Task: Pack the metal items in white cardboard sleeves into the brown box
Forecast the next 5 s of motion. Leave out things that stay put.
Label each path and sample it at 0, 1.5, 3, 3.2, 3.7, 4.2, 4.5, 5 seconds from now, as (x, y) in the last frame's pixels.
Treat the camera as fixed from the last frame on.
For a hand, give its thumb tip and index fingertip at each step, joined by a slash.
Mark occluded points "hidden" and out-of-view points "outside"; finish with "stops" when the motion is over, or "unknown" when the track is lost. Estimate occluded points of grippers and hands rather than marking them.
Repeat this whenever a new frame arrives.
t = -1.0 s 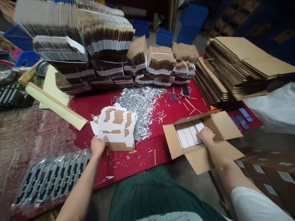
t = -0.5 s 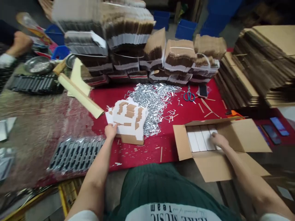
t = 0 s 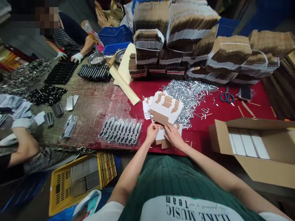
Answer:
white cardboard sleeve: (167, 134) (165, 146) (163, 135) (163, 135) (163, 137) (163, 138) stops
plastic-wrapped metal hinge: (137, 133) (137, 133) (138, 131) (144, 131) (142, 134) (163, 140) hidden hidden
left hand: (159, 127)/(156, 128) (160, 150)/(163, 142) (140, 138)/(138, 133) (144, 140)/(146, 135) (144, 138)/(140, 130) unknown
right hand: (164, 134)/(162, 125) (172, 147)/(170, 146) (180, 127)/(181, 126) (182, 122)/(183, 123) (173, 139)/(176, 138) (176, 139)/(175, 137) (165, 141)/(168, 136) (165, 146)/(165, 136)

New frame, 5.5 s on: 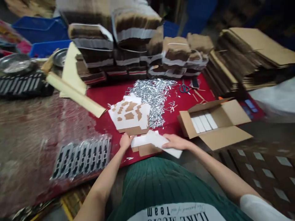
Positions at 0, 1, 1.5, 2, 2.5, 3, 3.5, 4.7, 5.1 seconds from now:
white cardboard sleeve: (145, 144) (151, 143) (135, 152) (144, 156) (146, 157) (136, 145) (137, 141) (140, 146) (142, 146)
plastic-wrapped metal hinge: (106, 153) (106, 153) (106, 153) (106, 153) (106, 153) (106, 153) (106, 151) (139, 148) hidden
left hand: (133, 135)/(128, 135) (140, 138)/(138, 139) (134, 149)/(131, 148) (137, 154)/(137, 149) (138, 158)/(143, 152) (134, 149)/(134, 149) (109, 158)/(106, 151) (129, 145)/(129, 143) (137, 155)/(134, 142)
right hand: (164, 146)/(163, 141) (174, 124)/(172, 122) (140, 155)/(136, 147) (138, 155)/(143, 156) (149, 148)/(152, 150) (144, 138)/(145, 141) (148, 136)/(147, 135) (151, 136)/(150, 136) (147, 150)/(145, 140)

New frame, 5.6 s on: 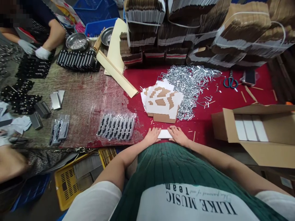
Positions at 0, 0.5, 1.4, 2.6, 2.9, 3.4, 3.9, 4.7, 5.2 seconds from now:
white cardboard sleeve: (165, 134) (174, 133) hidden hidden hidden hidden hidden hidden hidden
white cardboard sleeve: hidden (160, 108) (165, 109) (165, 141) (166, 144) (170, 146) (161, 118) (160, 127) (160, 127)
plastic-wrapped metal hinge: (132, 128) (132, 128) (132, 128) (132, 128) (132, 128) (132, 128) (132, 128) (142, 127) (169, 131)
left hand: (161, 139)/(161, 128) (153, 114)/(150, 111) (154, 104)/(146, 104) (161, 140)/(161, 129) (162, 142)/(166, 132) (164, 146)/(166, 141) (158, 136)/(159, 136) (141, 133)/(138, 125) (159, 136)/(162, 127)
right hand: (170, 139)/(168, 129) (174, 134)/(176, 128) (218, 112)/(217, 109) (175, 137)/(172, 135) (174, 141)/(175, 146) (173, 146)/(177, 143) (160, 128)/(159, 128) (182, 120)/(180, 120) (171, 131)/(170, 128)

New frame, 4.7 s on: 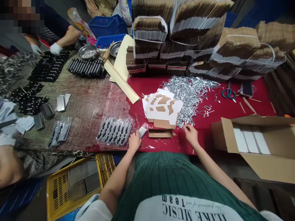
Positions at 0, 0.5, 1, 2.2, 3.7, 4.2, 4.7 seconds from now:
white cardboard sleeve: (161, 132) (161, 132) (161, 136) (208, 139) hidden hidden hidden
white cardboard sleeve: hidden hidden hidden (159, 111) (166, 115) (161, 146) (162, 148)
plastic-wrapped metal hinge: (141, 132) (168, 138) hidden hidden hidden hidden hidden
left hand: (140, 139)/(138, 130) (158, 142)/(161, 133) (154, 135)/(154, 132) (150, 114)/(147, 111) (141, 127)/(141, 126) (154, 141)/(156, 136) (157, 147)/(162, 144)
right hand: (181, 127)/(179, 127) (170, 137)/(169, 135) (168, 135)/(169, 134) (208, 141)/(208, 137) (166, 120)/(166, 113) (160, 155)/(154, 151) (170, 140)/(170, 143)

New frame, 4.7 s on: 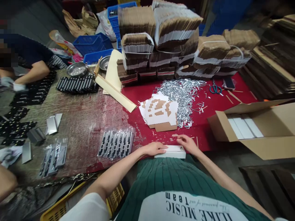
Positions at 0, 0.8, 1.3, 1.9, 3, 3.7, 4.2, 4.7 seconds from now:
white cardboard sleeve: (170, 152) (160, 136) (163, 141) (158, 137) (158, 138) (160, 142) (162, 143) (189, 136)
plastic-wrapped metal hinge: (129, 143) (131, 139) (140, 137) (137, 139) (165, 142) hidden hidden hidden
left hand: (165, 151)/(169, 147) (134, 142)/(131, 138) (140, 146)/(137, 137) (151, 138)/(154, 137) (159, 147)/(163, 137) (156, 145)/(154, 137) (159, 148)/(158, 137) (154, 124)/(151, 121)
right hand: (177, 142)/(177, 144) (161, 142)/(160, 142) (189, 131)/(189, 133) (172, 136)/(173, 137) (173, 139)/(173, 139) (167, 144)/(168, 136) (167, 148)/(167, 137) (187, 138)/(187, 135)

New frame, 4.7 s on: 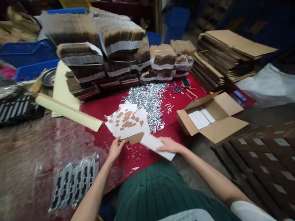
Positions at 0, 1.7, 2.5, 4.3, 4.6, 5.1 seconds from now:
white cardboard sleeve: (131, 129) (145, 171) (140, 164) (129, 160) (136, 156) (140, 156)
plastic-wrapped metal hinge: (92, 175) (92, 175) (92, 175) (144, 159) (136, 157) hidden
left hand: (125, 140)/(123, 136) (139, 171)/(139, 164) (136, 166)/(136, 164) (137, 165)/(143, 155) (126, 157)/(128, 153) (136, 164)/(133, 152)

